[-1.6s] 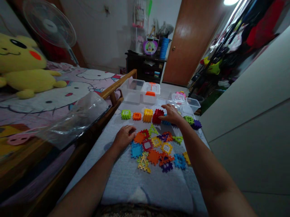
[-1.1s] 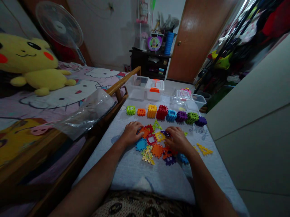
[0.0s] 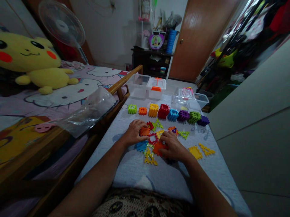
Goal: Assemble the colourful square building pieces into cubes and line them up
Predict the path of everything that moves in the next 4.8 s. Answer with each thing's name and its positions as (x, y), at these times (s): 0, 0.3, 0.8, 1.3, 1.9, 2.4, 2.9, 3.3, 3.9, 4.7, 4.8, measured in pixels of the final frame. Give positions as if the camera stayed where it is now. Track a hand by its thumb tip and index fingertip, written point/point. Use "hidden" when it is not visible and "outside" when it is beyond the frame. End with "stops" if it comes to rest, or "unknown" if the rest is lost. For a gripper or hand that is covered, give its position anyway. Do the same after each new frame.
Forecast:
solid orange square piece: (144, 131) (144, 131) (145, 128) (162, 135) (162, 137) (163, 138) (163, 138) (162, 133) (144, 108) stops
solid orange square piece: (158, 148) (163, 133) (159, 137) (162, 138) (161, 140) (162, 141) (163, 140) (162, 135) (144, 111) stops
purple triangle piece: (170, 132) (170, 132) (170, 132) (170, 132) (170, 132) (170, 132) (170, 132) (170, 132) (170, 132) (175, 131) (177, 129)
left hand: (149, 138)/(148, 129) (146, 136)/(148, 127) (149, 133)/(148, 124) (162, 142)/(166, 132) (159, 142)/(164, 137) (159, 143)/(163, 137) (160, 142)/(162, 137) (161, 140)/(164, 131) (143, 113)/(143, 107) (143, 112)/(144, 107) (143, 112)/(145, 106)
right hand: (160, 148)/(161, 146) (166, 134)/(166, 135) (161, 142)/(161, 141) (178, 129)/(176, 130) (180, 128)/(178, 128) (180, 128)/(178, 128) (181, 128)/(178, 127) (176, 136)/(172, 128) (173, 135)/(171, 129) (177, 134)/(175, 128) (179, 133)/(178, 127)

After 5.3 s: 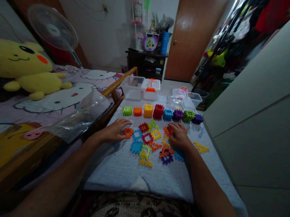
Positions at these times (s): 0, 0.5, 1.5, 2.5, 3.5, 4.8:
orange openwork square piece: (128, 133) (128, 134) (158, 134) (157, 130) (139, 110) (138, 109)
orange openwork square piece: (168, 131) (168, 130) (159, 136) (157, 131) (139, 112) hidden
left hand: (126, 136)/(133, 126) (127, 139)/(130, 131) (159, 140)/(156, 132) (156, 134)/(155, 126) (137, 115)/(138, 108) (144, 131)/(144, 125)
right hand: (172, 135)/(168, 125) (167, 134)/(166, 126) (171, 129)/(169, 125) (172, 129)/(170, 125) (172, 129)/(170, 126) (164, 135)/(158, 132)

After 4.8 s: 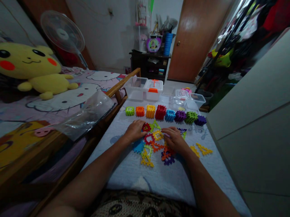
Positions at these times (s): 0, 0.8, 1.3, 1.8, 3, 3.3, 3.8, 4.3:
red square frame piece: (149, 139) (150, 139) (151, 138) (150, 134) (153, 135) (148, 129) (147, 126) (146, 122)
yellow square frame piece: (158, 136) (162, 136) (165, 134) (167, 133) stops
left hand: (146, 132)/(146, 125) (149, 145)/(148, 143) (149, 143)/(149, 144) (147, 138)/(150, 138) (155, 140)/(151, 134) (150, 134)/(146, 127) (148, 130)/(145, 125) (148, 127)/(146, 121)
right hand: (166, 136)/(160, 133) (166, 139)/(163, 139) (168, 131)/(165, 132) stops

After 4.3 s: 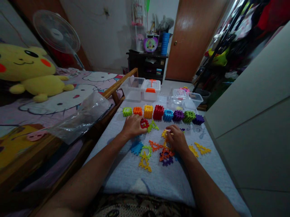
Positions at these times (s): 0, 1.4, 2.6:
red square frame piece: (144, 123) (159, 108) (159, 106)
red openwork square piece: (144, 125) (159, 109) hidden
left hand: (146, 128)/(143, 122) (158, 111)/(161, 105) (149, 130)/(154, 129)

